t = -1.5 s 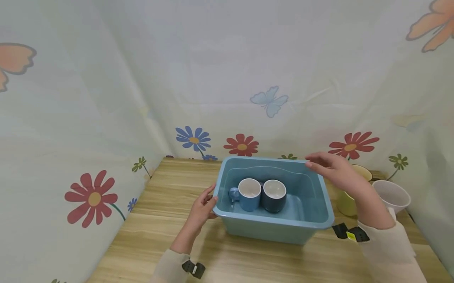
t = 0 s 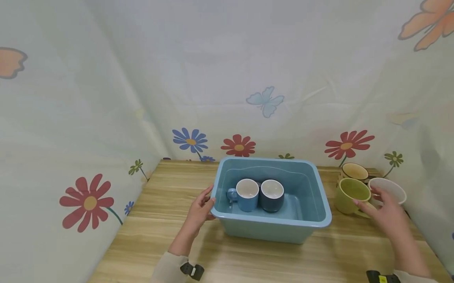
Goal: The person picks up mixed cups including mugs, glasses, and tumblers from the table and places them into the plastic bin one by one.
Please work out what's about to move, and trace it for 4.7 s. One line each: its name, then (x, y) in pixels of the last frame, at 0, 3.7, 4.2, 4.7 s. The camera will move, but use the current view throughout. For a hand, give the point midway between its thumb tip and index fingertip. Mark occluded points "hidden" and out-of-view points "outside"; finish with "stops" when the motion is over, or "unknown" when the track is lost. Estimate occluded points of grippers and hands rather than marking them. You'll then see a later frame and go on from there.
yellow-green mug: (351, 196) hidden (348, 185) (351, 175)

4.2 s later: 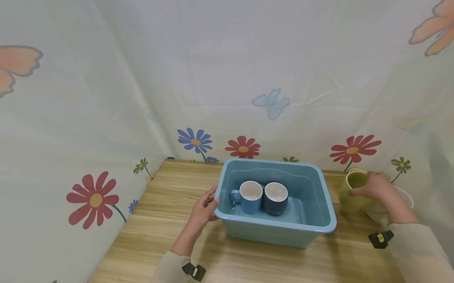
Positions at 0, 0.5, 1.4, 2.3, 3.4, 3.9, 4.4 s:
yellow-green mug: (355, 190) (359, 180) (351, 166) (319, 163) (282, 177) (272, 183) (259, 189)
right hand: (353, 183) (356, 172) (344, 158) (311, 154) (274, 169) (263, 175) (253, 179)

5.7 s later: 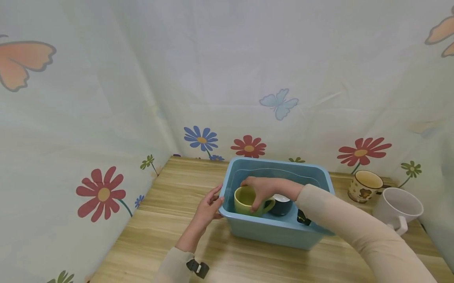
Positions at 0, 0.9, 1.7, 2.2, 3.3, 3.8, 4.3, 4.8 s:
right hand: (240, 197) (235, 203) (235, 206) (236, 208) (239, 205) (244, 187) (263, 174) (296, 168)

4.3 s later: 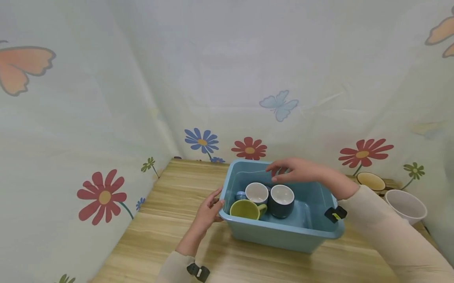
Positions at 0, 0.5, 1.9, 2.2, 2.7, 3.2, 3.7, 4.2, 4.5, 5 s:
right hand: (263, 176) (297, 170) (386, 179) (391, 183) (400, 190) (400, 194) (401, 200) (395, 200) stops

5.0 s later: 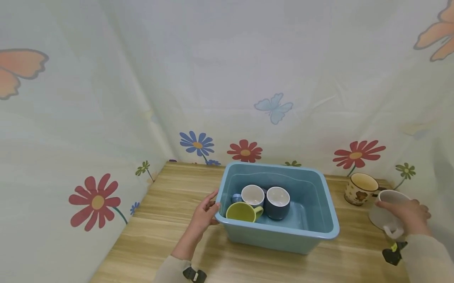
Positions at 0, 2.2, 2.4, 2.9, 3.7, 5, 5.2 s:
large white mug: (389, 211) (394, 188) (392, 181) (378, 171) (340, 162) (290, 179) (285, 183)
right hand: (388, 202) (389, 177) (388, 172) (375, 160) (335, 152) (284, 168) (278, 172)

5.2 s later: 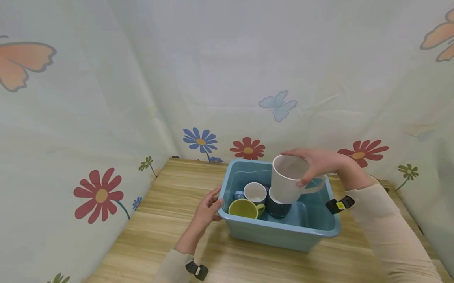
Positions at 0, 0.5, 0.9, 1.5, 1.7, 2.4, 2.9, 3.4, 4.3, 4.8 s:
large white mug: (289, 179) (281, 190) (279, 194) (278, 199) (279, 201) (276, 205) (273, 208) (272, 211) stops
right hand: (282, 169) (273, 180) (272, 184) (270, 190) (270, 192) (268, 200) (266, 205) (266, 210) stops

